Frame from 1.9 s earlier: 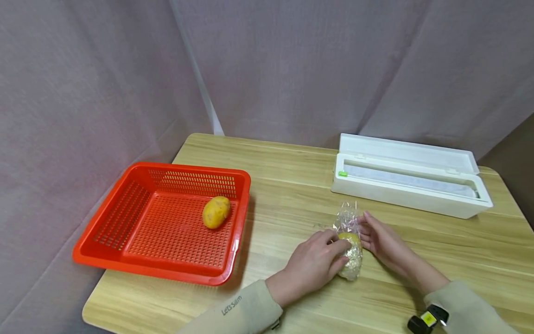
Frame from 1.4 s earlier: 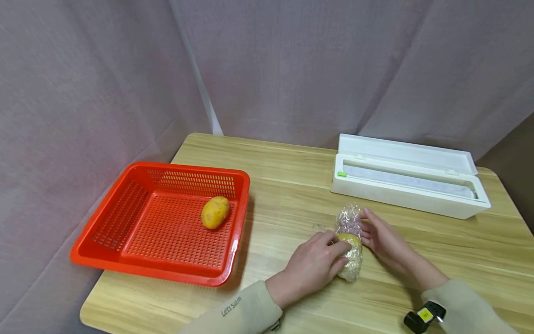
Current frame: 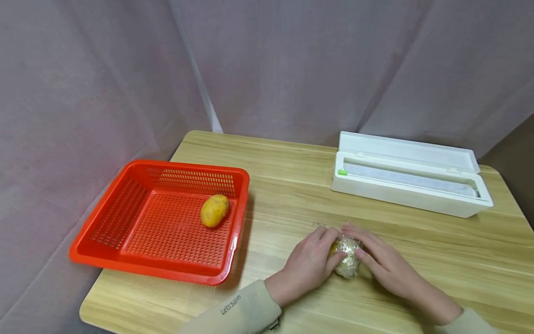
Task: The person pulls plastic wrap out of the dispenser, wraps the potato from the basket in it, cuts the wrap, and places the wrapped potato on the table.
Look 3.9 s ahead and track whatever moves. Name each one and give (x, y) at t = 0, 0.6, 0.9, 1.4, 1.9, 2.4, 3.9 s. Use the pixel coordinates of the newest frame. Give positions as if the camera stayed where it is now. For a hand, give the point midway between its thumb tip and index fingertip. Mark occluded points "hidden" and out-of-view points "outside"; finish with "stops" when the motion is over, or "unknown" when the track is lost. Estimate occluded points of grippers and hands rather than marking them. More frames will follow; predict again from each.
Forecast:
plastic-wrapped yellow potato: (345, 253) (345, 254) (344, 252) (343, 249) (343, 249) (345, 248) (340, 234)
left hand: (352, 246) (349, 245) (351, 248) (349, 251) (349, 245) (347, 242) (340, 232)
right hand: (355, 239) (356, 242) (354, 238) (354, 235) (354, 233) (355, 230) (356, 226)

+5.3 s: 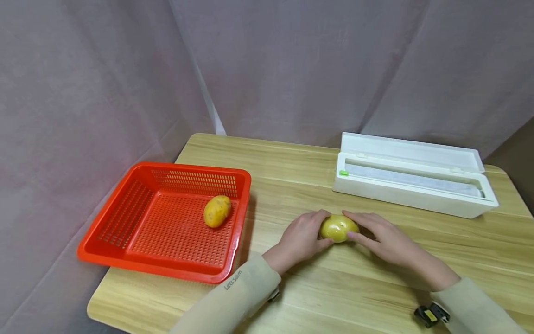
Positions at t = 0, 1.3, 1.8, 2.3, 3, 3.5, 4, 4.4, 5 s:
plastic-wrapped yellow potato: (339, 228) (330, 223) (322, 218) (317, 211) (312, 193) (306, 181) (300, 174) (299, 176) (296, 177)
left hand: (339, 227) (329, 222) (321, 217) (317, 210) (311, 189) (305, 176) (300, 170) (300, 170) (330, 178)
right hand: (353, 222) (346, 219) (336, 216) (343, 215) (358, 222) (363, 224) (364, 223) (369, 222) (377, 220)

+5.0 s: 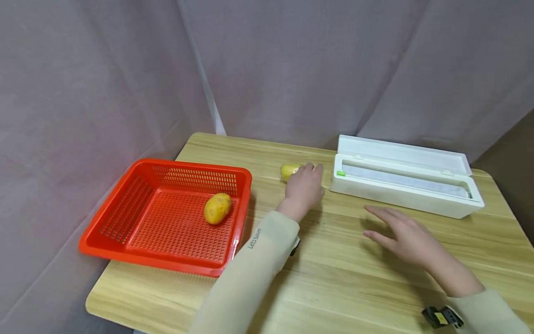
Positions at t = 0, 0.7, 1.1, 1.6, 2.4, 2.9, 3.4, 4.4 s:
clear plastic wrap sheet: hidden hidden hidden hidden hidden hidden (408, 185) (420, 173)
left hand: (329, 178) (368, 178) (372, 177) (373, 179) (373, 180) (373, 180) (374, 179) (383, 154)
right hand: (373, 219) (417, 201) (439, 190) (446, 193) (449, 196) (451, 196) (453, 194) (471, 172)

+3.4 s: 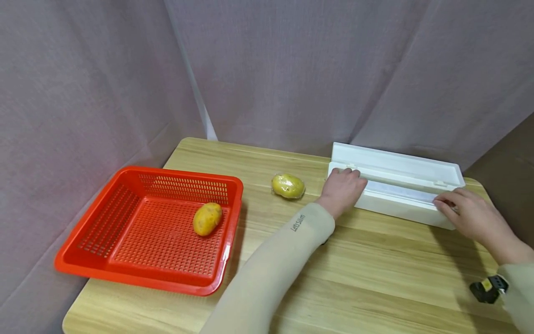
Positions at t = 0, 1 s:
clear plastic wrap sheet: (399, 194) (410, 182)
left hand: (366, 187) (374, 163)
right hand: (442, 202) (459, 181)

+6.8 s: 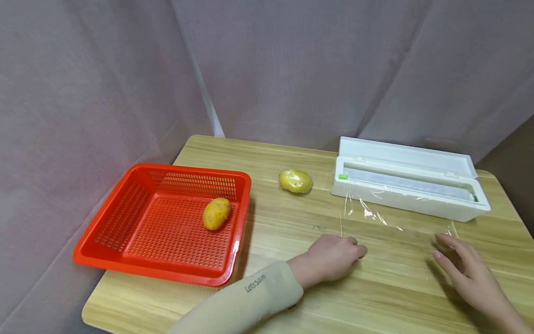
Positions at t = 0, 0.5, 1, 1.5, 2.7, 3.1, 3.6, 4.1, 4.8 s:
left hand: (362, 259) (358, 257) (360, 254) (361, 251) (299, 196) (254, 191) (235, 199) (232, 208) (231, 211)
right hand: (443, 242) (441, 249) (440, 253) (434, 255) stops

